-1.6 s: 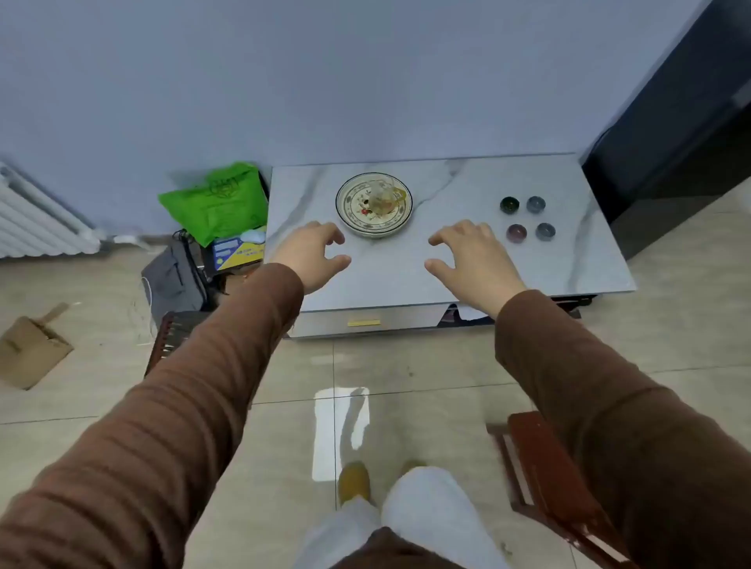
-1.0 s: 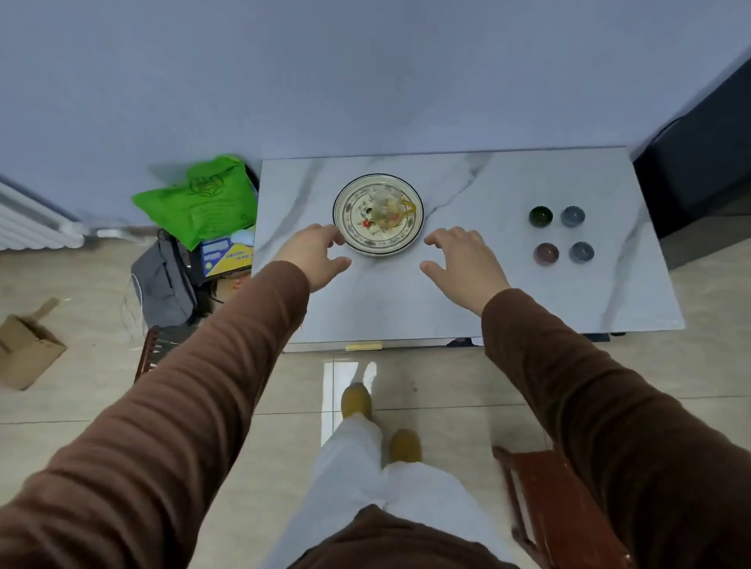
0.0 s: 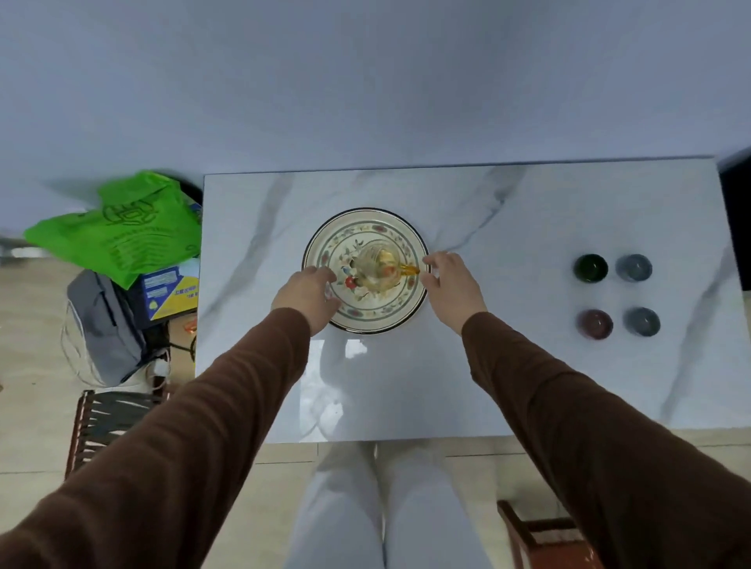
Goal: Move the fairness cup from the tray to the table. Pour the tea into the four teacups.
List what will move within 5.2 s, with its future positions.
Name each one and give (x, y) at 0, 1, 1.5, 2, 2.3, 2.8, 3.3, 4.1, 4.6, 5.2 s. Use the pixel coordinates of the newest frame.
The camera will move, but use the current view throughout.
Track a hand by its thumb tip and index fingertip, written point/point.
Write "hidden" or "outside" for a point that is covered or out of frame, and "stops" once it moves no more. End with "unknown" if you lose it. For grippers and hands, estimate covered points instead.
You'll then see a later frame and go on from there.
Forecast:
glass fairness cup with yellow handle: (379, 266) (395, 270) (536, 310) (662, 324) (692, 315) (705, 277) (665, 242) (651, 246) (654, 256) (641, 253)
left hand: (338, 298)/(334, 279) (359, 297)/(355, 284) (486, 334)/(479, 310) (604, 352)/(592, 324) (640, 344)/(627, 318) (659, 305)/(648, 280) (619, 279)/(606, 254) (602, 286)/(589, 257) (598, 285)/(584, 258) (596, 284)/(584, 258)
right hand: (424, 272)/(424, 264) (425, 276)/(422, 287) (585, 326)/(576, 338) (726, 343)/(709, 357) outside/(743, 347) outside (720, 238)/(705, 248) (689, 242)/(680, 243) (682, 251)/(681, 250) (661, 248)/(667, 248)

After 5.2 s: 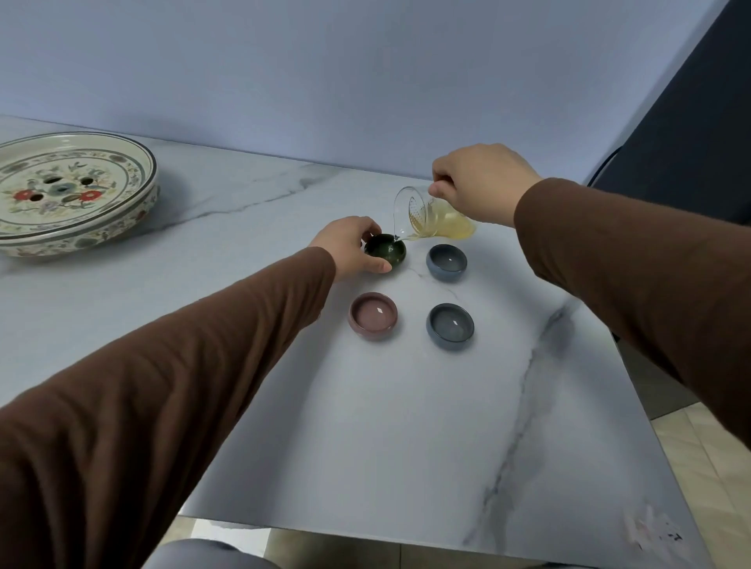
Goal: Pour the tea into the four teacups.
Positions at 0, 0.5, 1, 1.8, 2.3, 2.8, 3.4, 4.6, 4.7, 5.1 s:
glass fairness cup with yellow handle: (433, 215) (431, 212) (431, 212) (432, 210) (455, 217) (440, 257) (419, 282) (411, 278) stops
left hand: (388, 266)/(378, 236) (389, 267)/(379, 236) (388, 266)/(379, 235) (388, 266)/(378, 236) (388, 265)/(374, 221) (381, 319)/(365, 277) (375, 337)/(364, 296) stops
right hand: (434, 180)/(448, 188) (428, 177)/(445, 183) (426, 176)/(445, 182) (428, 174)/(448, 182) (474, 177)/(477, 198) (452, 213)/(459, 232) (420, 244)/(438, 251) (409, 242)/(431, 247) (408, 241)/(429, 246) (403, 238)/(423, 237)

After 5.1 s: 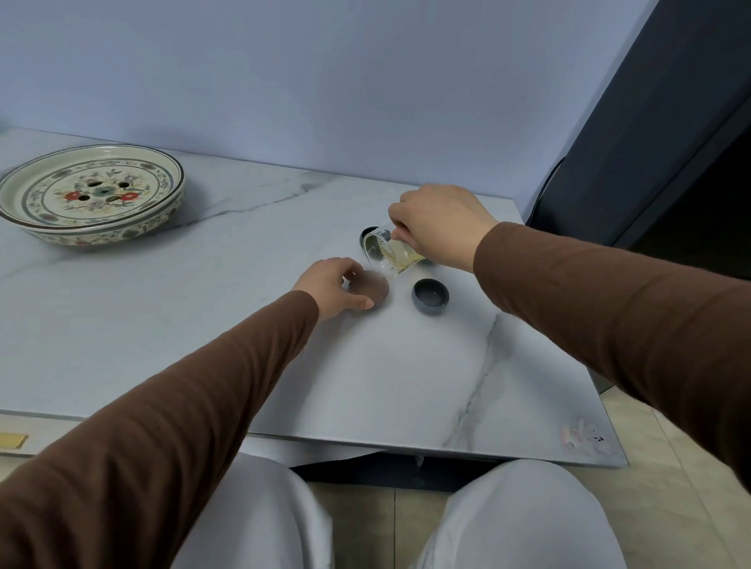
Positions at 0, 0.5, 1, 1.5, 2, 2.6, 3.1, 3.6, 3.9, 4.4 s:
glass fairness cup with yellow handle: (394, 249) (396, 249) (443, 247) (501, 228) (485, 226) (457, 218) (455, 215) stops
left hand: (371, 303)/(362, 275) (371, 302)/(361, 274) (383, 295)/(365, 254) (435, 261)/(422, 229) stops
right hand: (392, 220)/(406, 220) (393, 220)/(409, 223) (462, 220)/(463, 238) (519, 200)/(519, 217) (492, 200)/(497, 210) (469, 192)/(474, 196) (464, 186)/(469, 189) stops

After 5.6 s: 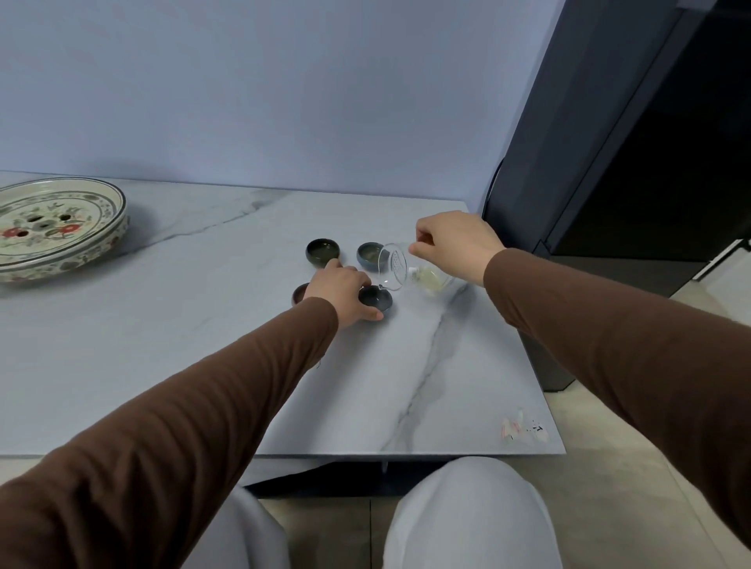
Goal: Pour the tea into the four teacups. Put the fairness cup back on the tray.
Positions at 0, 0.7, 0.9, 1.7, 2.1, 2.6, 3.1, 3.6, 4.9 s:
glass fairness cup with yellow handle: (414, 269) (384, 269) (382, 270) (374, 267) (372, 269) (374, 270) (392, 272) (416, 259) outside
left hand: (382, 313)/(366, 290) (382, 312)/(367, 293) (381, 313)/(367, 293) (381, 312)/(366, 293) (381, 312)/(365, 293) (381, 312)/(365, 293) (381, 313)/(365, 294) (349, 284)/(349, 273) (78, 39)/(94, 57)
right hand: (416, 241)/(429, 248) (390, 242)/(400, 243) (390, 241)/(398, 244) (379, 242)/(387, 240) (376, 244)/(383, 242) (379, 244)/(386, 244) (403, 245)/(412, 247) (434, 229)/(440, 247) outside/(214, 6)

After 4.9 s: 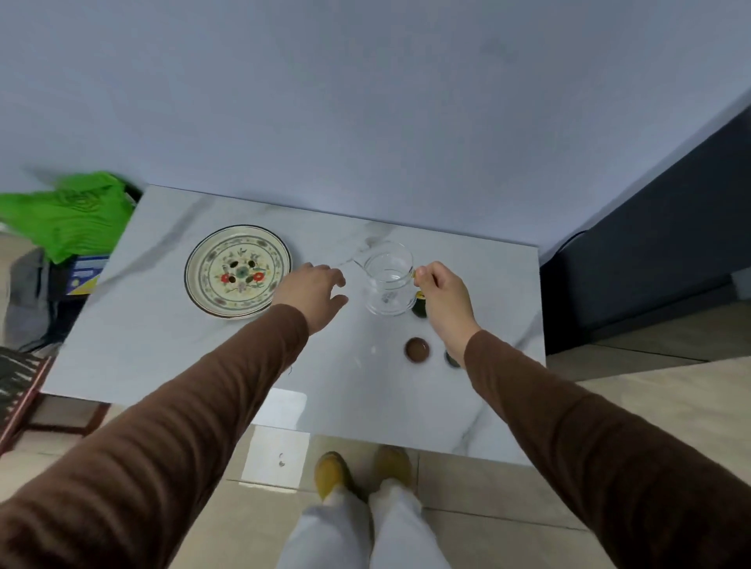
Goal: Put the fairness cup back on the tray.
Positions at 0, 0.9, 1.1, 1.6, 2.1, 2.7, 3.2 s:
glass fairness cup with yellow handle: (388, 279) (164, 278) (153, 260) (154, 245) (206, 247) (214, 246) (216, 252)
left hand: (345, 294)/(341, 282) (167, 299)/(176, 285) (160, 287)/(167, 275) (167, 273)/(178, 263) (196, 277)/(206, 270) (201, 280)/(210, 275) (174, 284)/(187, 274)
right hand: (421, 269)/(423, 292) (251, 276)/(252, 297) (241, 265)/(232, 279) (231, 265)/(221, 273) (258, 265)/(249, 271) (263, 267)/(253, 272) (236, 305)/(247, 302)

